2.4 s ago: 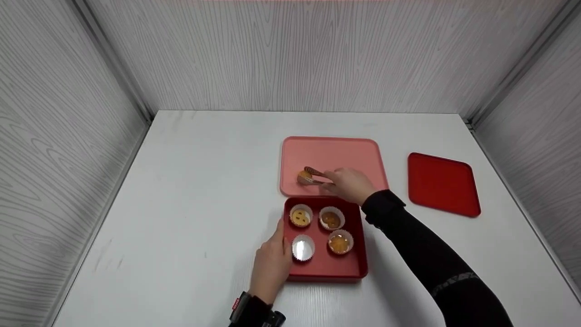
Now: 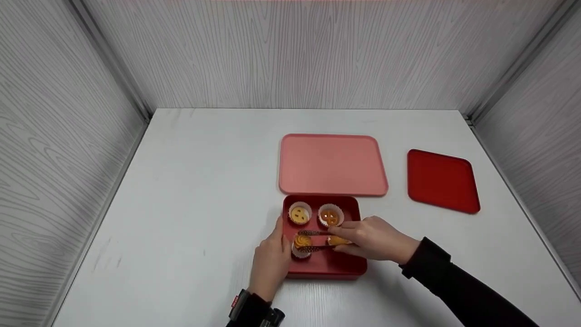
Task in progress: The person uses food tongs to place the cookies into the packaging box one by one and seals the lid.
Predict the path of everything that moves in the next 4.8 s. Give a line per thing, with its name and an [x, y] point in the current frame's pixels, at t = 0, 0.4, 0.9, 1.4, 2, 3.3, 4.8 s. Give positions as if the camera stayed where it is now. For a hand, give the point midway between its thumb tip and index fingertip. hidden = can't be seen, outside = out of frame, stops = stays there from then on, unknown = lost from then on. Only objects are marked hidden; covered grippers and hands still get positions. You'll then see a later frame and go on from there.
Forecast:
metal food tongs: [331, 240] [331, 241] [331, 240] [334, 236] [366, 216] [414, 209] [403, 223]
right hand: [328, 237] [326, 238] [326, 236] [329, 234] [359, 214] [408, 202] [398, 213]

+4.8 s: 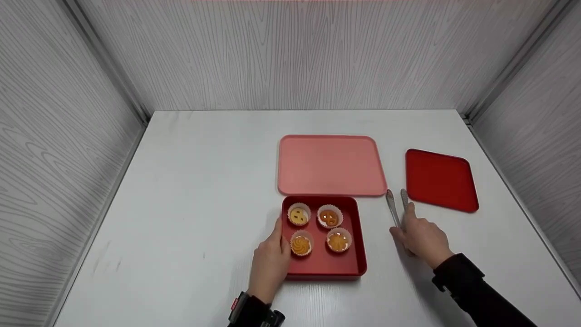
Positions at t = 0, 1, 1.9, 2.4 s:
right hand: [397, 213] [426, 200] [441, 209] [452, 189]

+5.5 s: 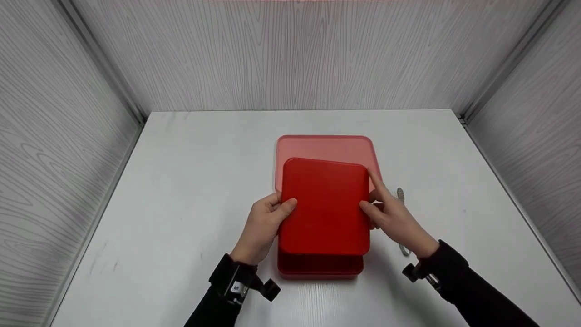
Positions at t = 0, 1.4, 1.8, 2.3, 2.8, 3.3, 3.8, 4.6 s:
red square box lid: [325, 207] [320, 226] [321, 227] [321, 231] stops
left hand: [294, 194] [282, 206] [284, 207] stops
right hand: [359, 182] [346, 197] [347, 201] [346, 206] [337, 220] [335, 241] [341, 228] [325, 236]

